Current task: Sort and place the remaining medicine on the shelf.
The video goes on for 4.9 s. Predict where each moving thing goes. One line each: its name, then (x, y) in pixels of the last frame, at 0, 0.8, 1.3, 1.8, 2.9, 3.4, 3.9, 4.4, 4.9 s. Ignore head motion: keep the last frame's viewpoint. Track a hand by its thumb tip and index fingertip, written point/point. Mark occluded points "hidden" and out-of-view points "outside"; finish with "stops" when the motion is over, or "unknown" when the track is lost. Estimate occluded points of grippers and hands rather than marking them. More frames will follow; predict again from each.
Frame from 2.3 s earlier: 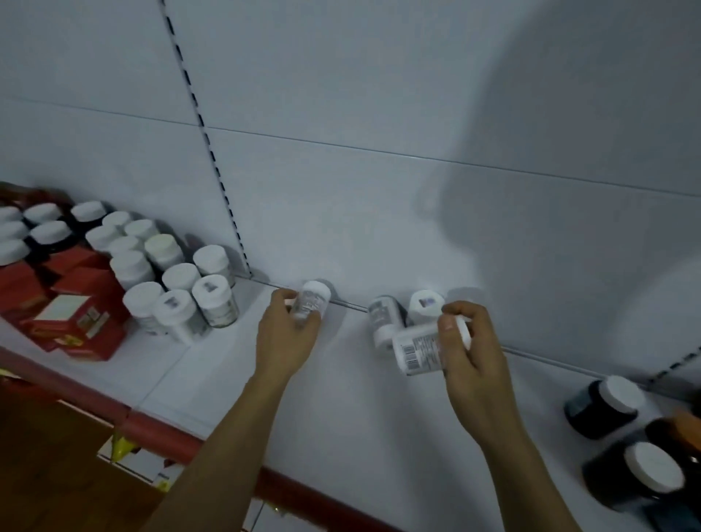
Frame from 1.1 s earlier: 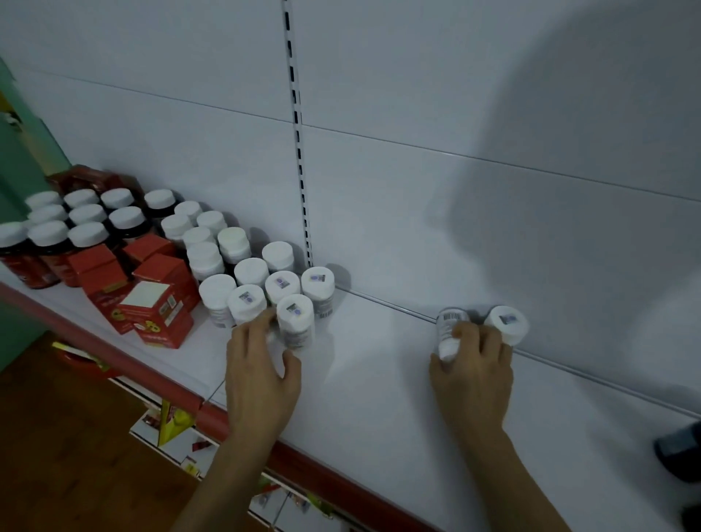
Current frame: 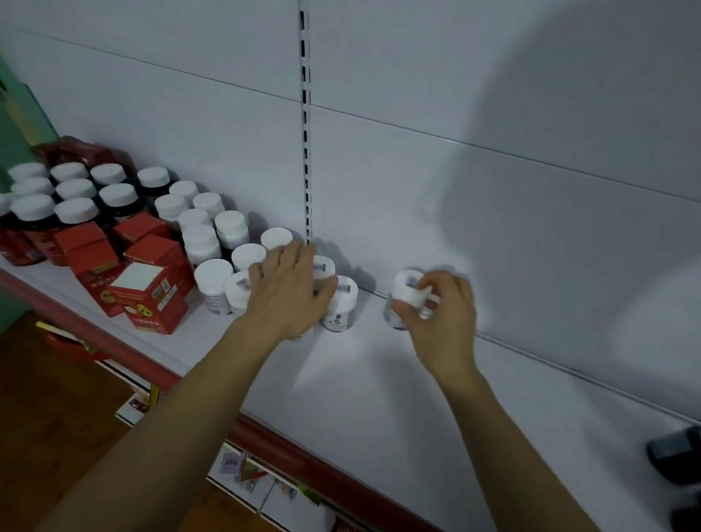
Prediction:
white jar with barcode label: (406, 298) (353, 272) (353, 272) (353, 272) (353, 272) (353, 272) hidden hidden hidden
left hand: (331, 275)/(313, 248) (541, 339)/(536, 307) outside outside outside unknown
right hand: (393, 308)/(418, 287) (672, 396)/(676, 360) outside outside outside outside outside outside outside

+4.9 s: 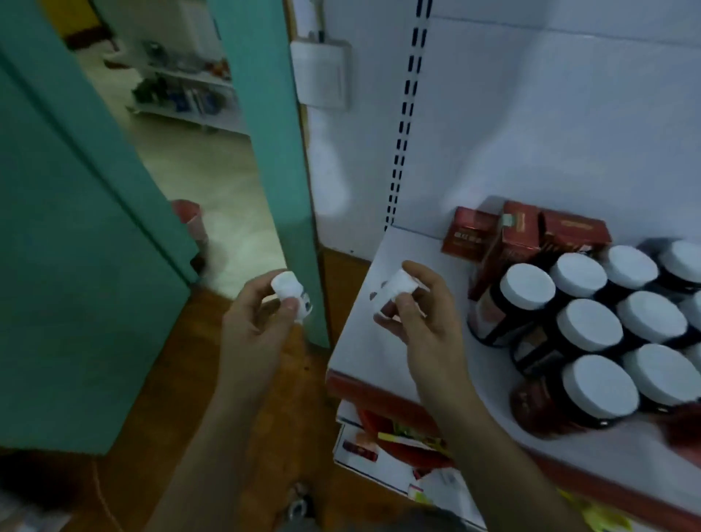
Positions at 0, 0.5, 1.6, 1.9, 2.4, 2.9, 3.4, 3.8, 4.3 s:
small white bottle with green label: (292, 295) (367, 238) (383, 206) (419, 209) (414, 189) (444, 206) (487, 230) (538, 260) hidden
small white bottle with dark red label: (393, 293) (426, 258) (401, 201) (401, 201) (408, 211) (410, 219) (410, 219) (410, 219) hidden
red medicine box with gold edge: (471, 234) (471, 234) (471, 234) (471, 234) (471, 234) (488, 225) (511, 174) outside hidden
red medicine box with gold edge: (508, 243) (508, 243) (508, 243) (508, 243) (508, 243) (491, 256) (619, 203) outside hidden
left hand: (292, 299)/(288, 275) (359, 241)/(365, 221) (380, 212)/(384, 211) (393, 221)/(395, 209) (409, 211)/(407, 197) (467, 234)/(493, 220) (503, 169)/(510, 138) outside/(699, 218) unknown
right hand: (404, 294)/(403, 267) (430, 260)/(439, 250) (400, 215)/(402, 201) (433, 227)/(433, 213) (437, 207)/(440, 194) (498, 230)/(527, 205) (660, 184)/outside outside unknown

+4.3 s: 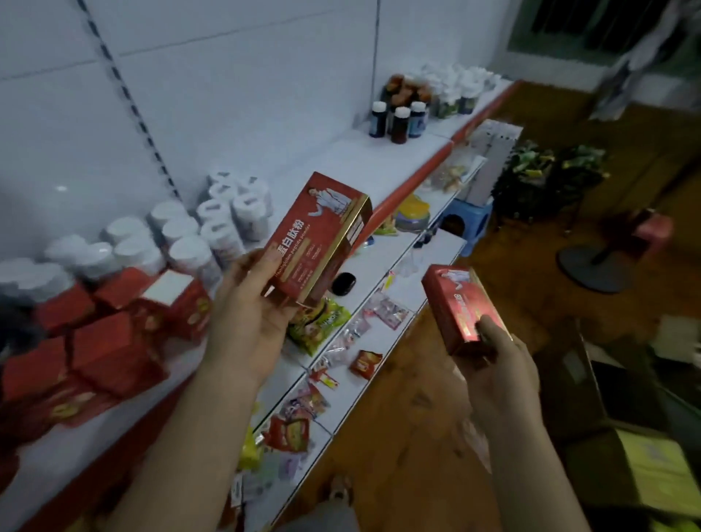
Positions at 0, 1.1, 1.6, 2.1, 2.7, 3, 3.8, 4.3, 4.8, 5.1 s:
red medicine box with gold edge: (315, 239) (526, 63) (492, 35) (487, 29) (493, 38) (469, 68) (481, 52) hidden hidden hidden
red medicine box with gold edge: (464, 310) (581, 111) (515, 67) (469, 64) (467, 57) (467, 57) (467, 57) hidden hidden hidden
small white bottle with yellow label: hidden hidden hidden (491, 88) (491, 88) (491, 88) (493, 56) (500, 99) (545, 269) (600, 491)
small white bottle with yellow label: hidden hidden hidden (477, 79) (477, 79) (477, 79) (480, 72) (485, 76) (447, 228) (385, 381)
left hand: (279, 253)/(278, 247) (509, 63)/(514, 67) (486, 37)/(479, 44) (489, 34)/(478, 36) (483, 60)/(482, 57) (484, 68)/(481, 65) (506, 45)/(498, 46) (518, 81)/(505, 80) (571, 238)/(562, 259) (633, 440)/(648, 513)
right hand: (478, 317)/(484, 322) (593, 104)/(595, 111) (527, 61)/(533, 59) (485, 58)/(483, 52) (491, 37)/(490, 31) (465, 64)/(460, 58) (484, 69)/(481, 64) (493, 62)/(491, 68) (464, 214)/(449, 224) (395, 368)/(386, 373)

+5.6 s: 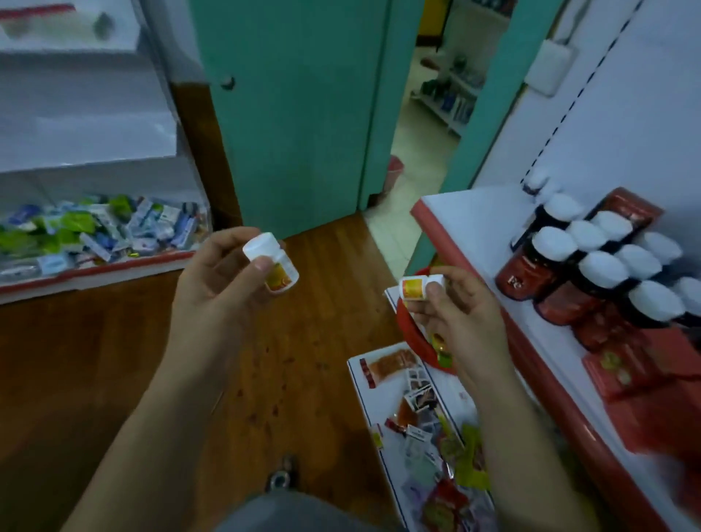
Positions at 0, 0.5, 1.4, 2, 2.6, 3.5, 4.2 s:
small white bottle with yellow label: (271, 263) (392, 159) (510, 175) (504, 184) (512, 185) (521, 165) (555, 198)
small white bottle with yellow label: (422, 287) (476, 193) (549, 193) (552, 193) (555, 194) hidden (559, 171)
left hand: (264, 261)/(261, 238) (393, 141)/(395, 139) (517, 174)/(522, 167) (514, 185)/(521, 176) (528, 183)/(531, 177) (515, 165)/(546, 136) (535, 195)/(543, 183)
right hand: (429, 285)/(429, 273) (483, 190)/(485, 192) (543, 201)/(565, 195) (546, 191)/(553, 187) (554, 213)/(575, 198) (529, 147)/(534, 139) (578, 195)/(573, 191)

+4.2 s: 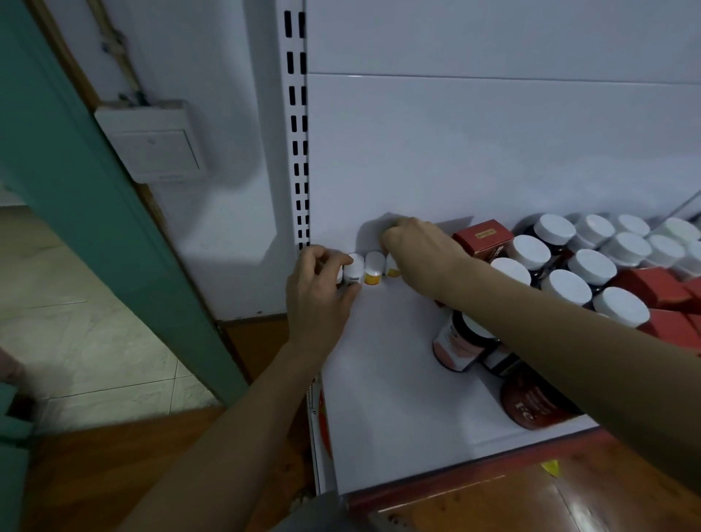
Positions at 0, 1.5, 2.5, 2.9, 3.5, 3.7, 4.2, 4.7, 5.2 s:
red medicine box with gold edge: (482, 241) outside outside outside outside outside outside stops
large dark bottle with white cap: (463, 340) outside outside outside outside outside outside outside outside
left hand: (355, 284)/(346, 268) outside outside outside outside outside outside outside outside
right hand: (409, 256)/(400, 258) outside outside outside outside outside outside outside outside

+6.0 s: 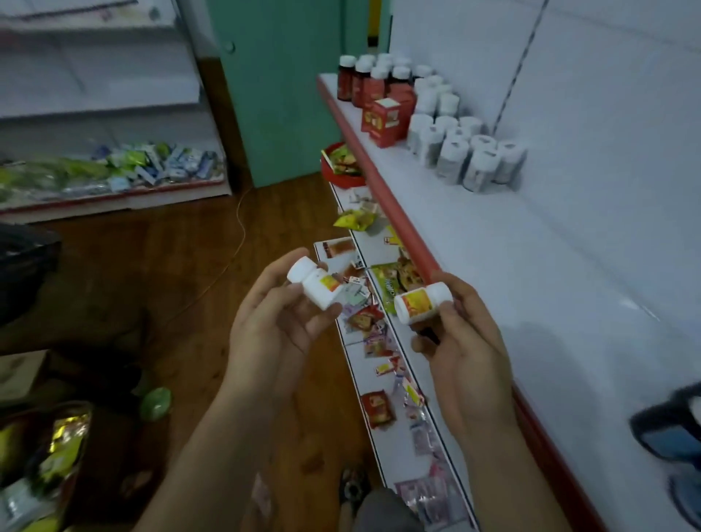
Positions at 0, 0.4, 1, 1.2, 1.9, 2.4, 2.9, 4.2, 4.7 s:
small white bottle with yellow label: (317, 283) (236, 149) (211, 56) (229, 56) (327, 38) (349, 50) (354, 50) (383, 70) (384, 71)
small white bottle with yellow label: (423, 303) (323, 133) (268, 78) (286, 80) (358, 58) (378, 65) (375, 56) (382, 70) (382, 70)
left hand: (305, 285)/(312, 258) (229, 139)/(234, 132) (205, 50)/(210, 45) (225, 48)/(231, 48) (326, 35)/(334, 33) (347, 45)/(357, 47) (351, 43)/(362, 46) (378, 73)/(380, 68) (377, 75)/(378, 69)
right hand: (441, 304)/(427, 277) (331, 128)/(318, 114) (270, 73)/(265, 67) (287, 75)/(284, 71) (360, 57)/(359, 54) (376, 65)/(383, 58) (373, 54)/(382, 48) (383, 64)/(386, 61) (393, 75)/(398, 66)

